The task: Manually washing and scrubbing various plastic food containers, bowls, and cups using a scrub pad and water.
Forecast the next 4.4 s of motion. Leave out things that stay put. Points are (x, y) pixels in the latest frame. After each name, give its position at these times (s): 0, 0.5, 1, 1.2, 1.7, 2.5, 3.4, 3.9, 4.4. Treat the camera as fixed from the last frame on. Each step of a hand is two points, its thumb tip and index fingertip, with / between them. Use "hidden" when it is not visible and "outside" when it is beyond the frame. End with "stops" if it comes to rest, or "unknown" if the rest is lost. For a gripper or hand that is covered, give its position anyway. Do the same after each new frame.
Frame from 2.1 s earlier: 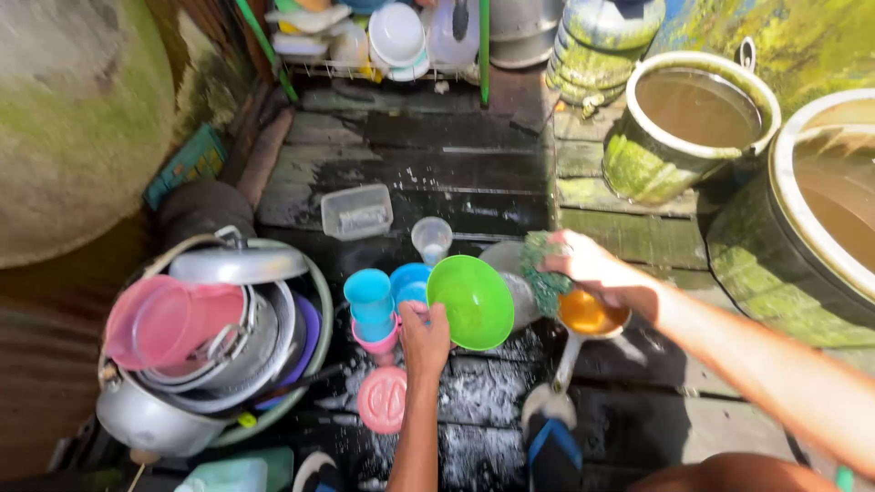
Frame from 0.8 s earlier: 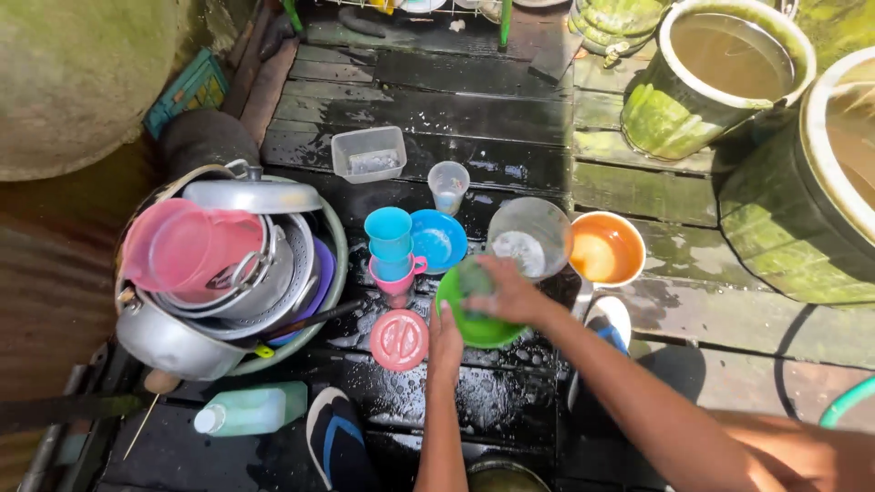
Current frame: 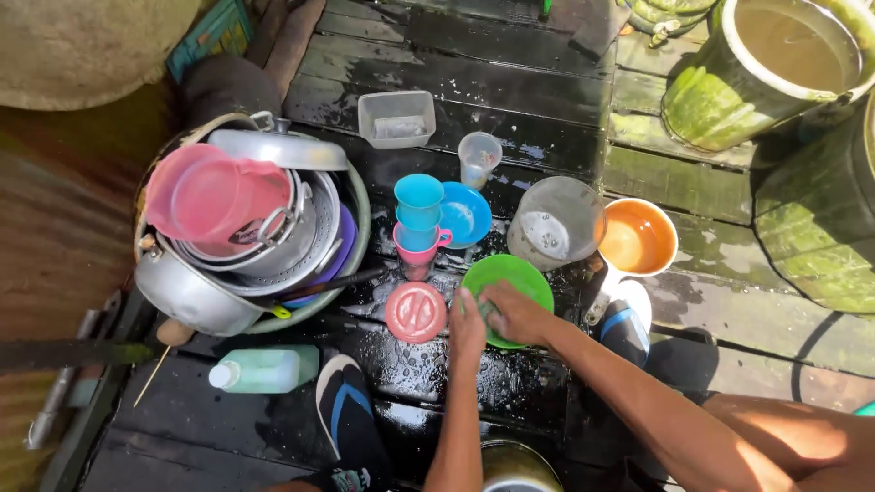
green plastic bowl: (507, 299) (491, 290) (477, 295) (489, 303) (497, 295) (488, 300) (498, 298) (480, 290) (472, 296)
green scrub pad: (487, 310) (464, 282) (466, 321) (492, 264) (474, 274) (490, 279) (487, 268) (456, 301) (459, 324)
left hand: (462, 286)/(457, 288) (446, 281)/(444, 276) (435, 283)/(436, 277) (455, 294)/(452, 290) (454, 285)/(455, 274) (451, 290)/(453, 279) (462, 290)/(466, 270) (434, 283)/(438, 268) (421, 283)/(424, 262)
right hand: (488, 318)/(481, 303) (455, 291)/(454, 267) (457, 328)/(452, 316) (495, 274)/(492, 264) (473, 286)/(473, 269) (494, 294)/(484, 282) (488, 280)/(490, 263) (456, 315)/(448, 299) (448, 332)/(445, 320)

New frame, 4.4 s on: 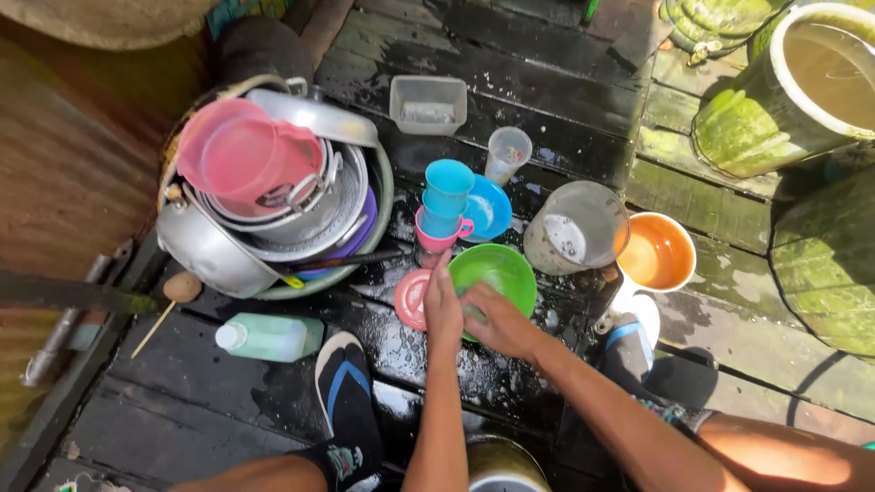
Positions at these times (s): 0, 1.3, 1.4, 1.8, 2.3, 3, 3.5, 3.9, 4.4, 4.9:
green plastic bowl: (492, 288) (522, 302) (530, 302) (504, 317) (510, 309) (522, 306) (516, 310) (516, 309) (510, 312) (530, 291)
green scrub pad: (473, 314) (530, 280) (538, 275) (504, 282) (515, 266) (529, 246) (531, 258) (539, 263) (525, 256) (535, 228)
left hand: (444, 268)/(447, 249) (510, 260)/(504, 287) (517, 264)/(493, 301) (492, 271)/(496, 298) (489, 270)/(490, 300) (499, 266)/(497, 301) (500, 275)/(500, 306) (494, 277)/(487, 311) (483, 281)/(487, 314) (495, 250)/(501, 283)
right hand: (462, 321)/(459, 309) (531, 308)/(508, 287) (524, 295)/(507, 276) (484, 280)/(486, 271) (504, 258)/(519, 251) (515, 247)/(519, 232) (508, 259)/(522, 257) (516, 257)/(523, 255) (511, 253)/(520, 247) (523, 228)/(528, 214)

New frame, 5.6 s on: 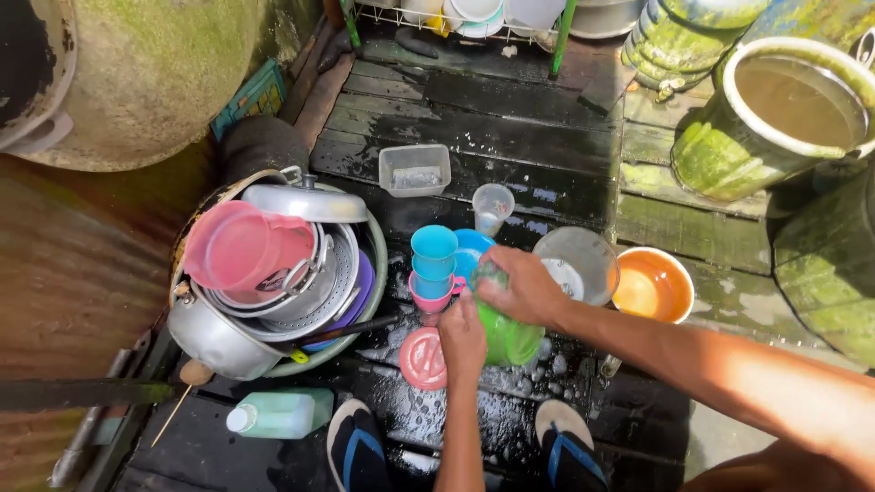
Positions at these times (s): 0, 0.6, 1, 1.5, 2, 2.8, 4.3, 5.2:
green plastic bowl: (509, 329) (494, 339) (487, 361) (495, 347) (500, 351) (498, 360) (473, 345) (475, 347)
green scrub pad: (488, 276) (518, 289) (478, 315) (527, 298) (498, 303) (497, 305) (514, 325) (518, 344)
left hand: (464, 296)/(478, 323) (450, 315)/(466, 347) (454, 317)/(465, 347) (445, 324)/(463, 357) (475, 325)/(484, 352) (472, 334)/(475, 366) (449, 332)/(470, 350) (452, 332)/(466, 352)
right hand: (475, 288)/(478, 266) (511, 287)/(507, 279) (468, 325)/(468, 302) (515, 300)/(516, 291) (491, 295)/(494, 290) (485, 301)/(495, 305) (504, 318)/(516, 314) (507, 334)/(512, 346)

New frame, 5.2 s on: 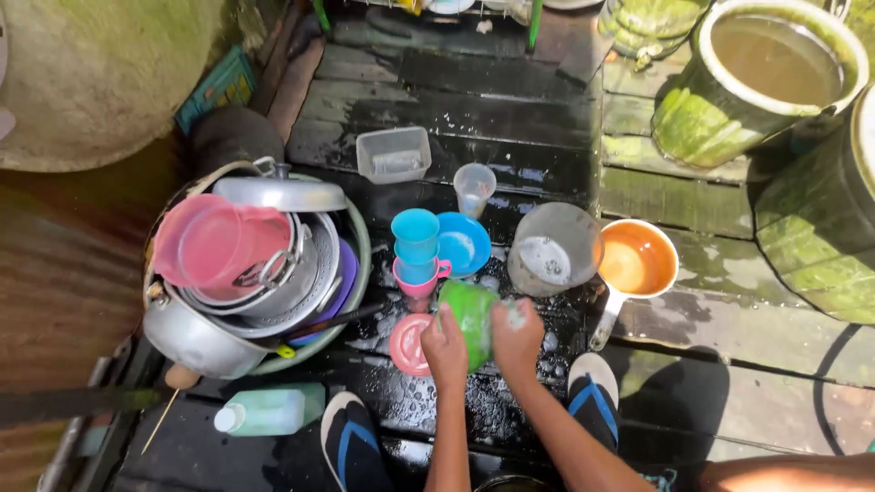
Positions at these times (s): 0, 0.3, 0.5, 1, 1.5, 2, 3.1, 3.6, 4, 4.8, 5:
green plastic bowl: (468, 321) (473, 318) (477, 319) (487, 341) (479, 336) (469, 313) (464, 312) (507, 322) (504, 310) (493, 312) (496, 254)
green scrub pad: (511, 316) (484, 297) (494, 279) (475, 293) (488, 275) (507, 311) (539, 281) (483, 299) (494, 286) (539, 278) (564, 289)
left hand: (444, 308)/(459, 327) (453, 292)/(459, 318) (454, 298)/(457, 331) (458, 301)/(462, 327) (442, 313)/(451, 349) (453, 306)/(465, 323) (426, 323)/(417, 311) (460, 308)/(461, 302) (454, 309)/(454, 306) (452, 305)/(447, 303) (456, 250)/(453, 241)
right hand: (499, 307)/(505, 318) (470, 295)/(474, 282) (489, 261)/(474, 261) (462, 303)/(460, 288) (469, 282)/(479, 278) (496, 304)/(503, 299) (522, 259)/(535, 262) (474, 314)/(480, 296) (494, 293)/(491, 280) (534, 288)/(537, 278) (524, 250)/(555, 256)

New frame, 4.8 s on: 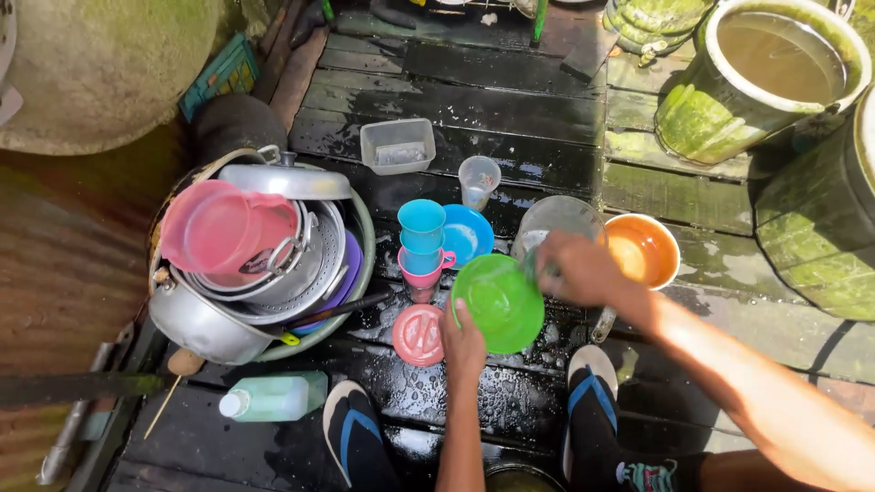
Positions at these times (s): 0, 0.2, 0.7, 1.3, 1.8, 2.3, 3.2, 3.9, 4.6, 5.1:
green plastic bowl: (496, 303) (501, 246) (478, 203) (474, 229) (464, 226) stops
green scrub pad: (543, 271) (565, 282) (496, 259) (490, 269) (498, 285) (523, 252) (499, 177) (450, 210) (583, 224) (505, 325)
clear rectangular plastic container: (398, 146) (398, 146) (398, 146) (398, 146) (398, 146) (398, 146) (398, 146) (375, 101) (437, 126) (499, 180)
clear plastic cup: (479, 180) (479, 180) (479, 180) (479, 180) (479, 180) (479, 180) (469, 155) (411, 168) (410, 177) (409, 182)
left hand: (457, 296)/(451, 294) (462, 242)/(459, 233) (426, 179)/(422, 171) (425, 222)/(422, 207) (422, 218)/(416, 199) (421, 196)/(411, 178) (374, 172)/(349, 163) (357, 129)/(356, 142) (399, 171)/(390, 192) (456, 218)/(444, 231)
right hand: (538, 281)/(541, 271) (530, 242)/(558, 250) (485, 222)/(483, 244) (498, 241)/(493, 260) (486, 240)/(503, 261) (521, 208)/(532, 227) (476, 144)/(483, 144) (436, 177)/(433, 177) (562, 185)/(565, 199) (559, 258)/(572, 266)

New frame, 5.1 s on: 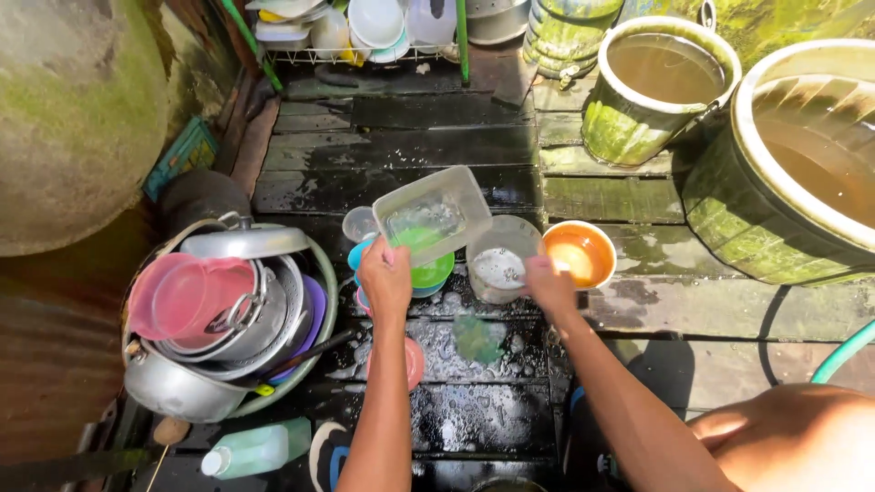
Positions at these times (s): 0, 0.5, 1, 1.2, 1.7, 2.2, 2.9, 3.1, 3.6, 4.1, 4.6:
green scrub pad: (477, 339) (477, 339) (477, 339) (477, 339) (477, 339) (477, 339) (477, 339) (477, 339) (478, 337) (488, 239) (488, 259)
clear rectangular plastic container: (432, 216) (462, 185) (483, 176) (479, 180) (468, 177) (459, 185) (436, 195) (430, 194) (438, 198) (436, 211) (433, 197)
orange water dipper with handle: (578, 256) (587, 243) (530, 165) (523, 155) (520, 125) (531, 154) (560, 204) stops
translucent round plastic jug: (505, 258) (505, 258) (505, 258) (505, 258) (505, 258) (505, 258) (506, 253) (500, 227) stops
left hand: (400, 255)/(391, 268) (428, 198)/(413, 198) (473, 177)/(460, 165) (458, 184)/(449, 170) (453, 192)/(455, 157) (438, 180)/(434, 165) (403, 196)/(384, 201) (400, 206)/(372, 202) (405, 207)/(384, 191) (426, 223)/(399, 209) (418, 208)/(395, 203)
right hand: (505, 275)/(523, 280) (582, 269)/(573, 283) (526, 200)/(533, 215) (516, 192)/(523, 209) (527, 163)/(530, 180) (533, 188)/(530, 203) (532, 270)/(536, 276) (534, 234)/(525, 248) (483, 335)/(473, 326) (497, 239)/(494, 226) (491, 277)/(487, 261)

